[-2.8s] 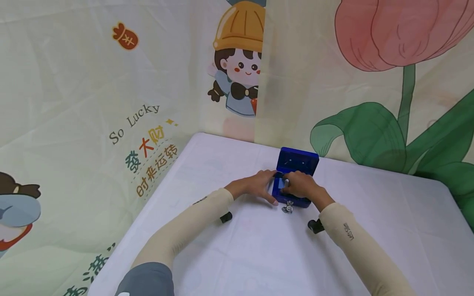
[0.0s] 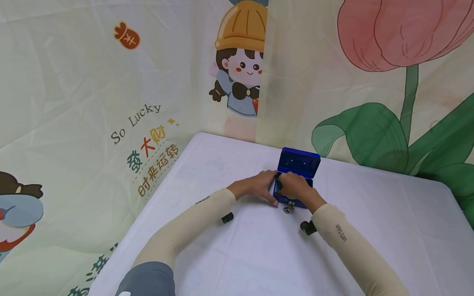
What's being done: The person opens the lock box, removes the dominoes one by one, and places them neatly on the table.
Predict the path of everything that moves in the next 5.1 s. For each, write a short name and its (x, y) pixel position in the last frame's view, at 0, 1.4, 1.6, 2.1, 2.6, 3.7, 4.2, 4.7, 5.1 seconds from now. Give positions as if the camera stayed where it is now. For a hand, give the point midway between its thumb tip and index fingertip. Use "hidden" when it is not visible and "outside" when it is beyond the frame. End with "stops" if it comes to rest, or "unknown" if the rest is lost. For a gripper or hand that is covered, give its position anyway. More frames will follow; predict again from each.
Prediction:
light blue domino: hidden hidden hidden (281, 187) (285, 187) (300, 191) (311, 193) (318, 196) (321, 201)
right hand: (264, 189) (264, 189) (265, 189) (267, 189) (271, 189) (286, 194) (296, 195) (303, 198) (307, 203)

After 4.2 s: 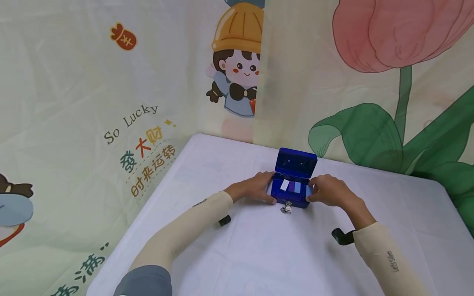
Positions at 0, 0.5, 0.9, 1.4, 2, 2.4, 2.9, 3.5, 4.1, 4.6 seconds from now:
light blue domino: (309, 191) (316, 193) (318, 198) (319, 204) (319, 206) (320, 207) (320, 207) (320, 208) (320, 208) hidden
right hand: (294, 192) (301, 196) (304, 200) (305, 205) (304, 207) (304, 208) (306, 205) (292, 192) (275, 188) (271, 187)

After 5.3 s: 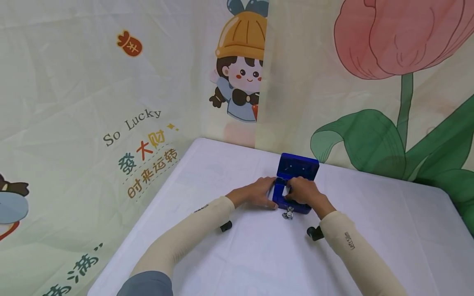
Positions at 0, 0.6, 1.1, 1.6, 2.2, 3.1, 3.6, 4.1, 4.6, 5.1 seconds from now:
white domino: (285, 191) (279, 192) (275, 193) (275, 194) (274, 194) (278, 194) (281, 193) (286, 193) (293, 193) (299, 194)
right hand: (273, 192) (266, 193) (263, 194) (263, 195) (262, 195) (264, 195) (266, 196) (271, 195) (278, 196) (283, 197)

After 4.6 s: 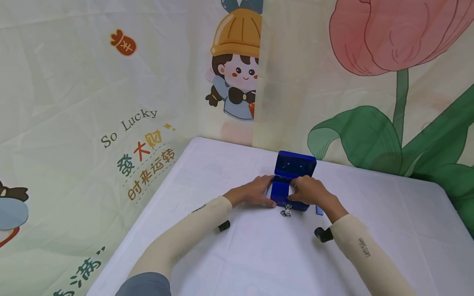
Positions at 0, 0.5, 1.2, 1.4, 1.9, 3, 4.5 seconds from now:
white domino: (291, 190) (297, 191) (305, 192) (309, 192) (319, 195) (330, 207) (329, 209)
right hand: (276, 193) (282, 194) (290, 195) (293, 195) (302, 198) (314, 209) (314, 209)

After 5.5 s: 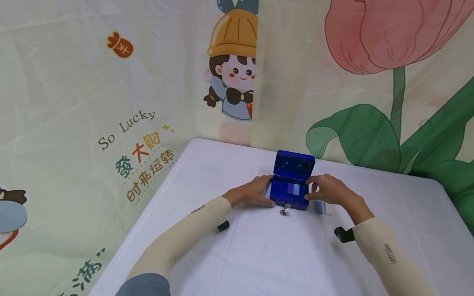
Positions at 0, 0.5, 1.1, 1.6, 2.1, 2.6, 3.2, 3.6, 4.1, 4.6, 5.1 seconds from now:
light blue domino: (296, 189) (296, 189) (296, 189) (293, 189) (289, 190) (283, 189) (279, 189) stops
purple domino: (290, 188) (290, 188) (290, 188) (287, 189) (283, 188) (278, 189) (274, 189) stops
right hand: (292, 191) (282, 190) (279, 191) (276, 190) (272, 190) (266, 190) stops

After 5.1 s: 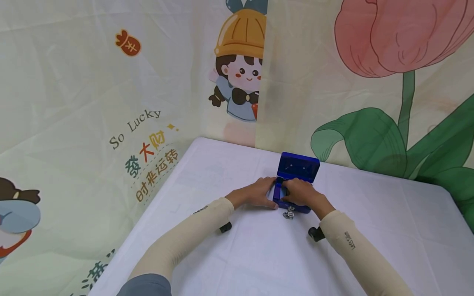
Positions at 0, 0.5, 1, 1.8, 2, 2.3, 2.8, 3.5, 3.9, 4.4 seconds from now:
light blue domino: (283, 192) (282, 191) (283, 192) (285, 191) (287, 191) (289, 190) (291, 190) (296, 191) (301, 191) (306, 192)
right hand: (269, 194) (269, 194) (269, 193) (271, 192) (272, 192) (274, 191) (277, 191) (281, 191) (285, 192) (290, 194)

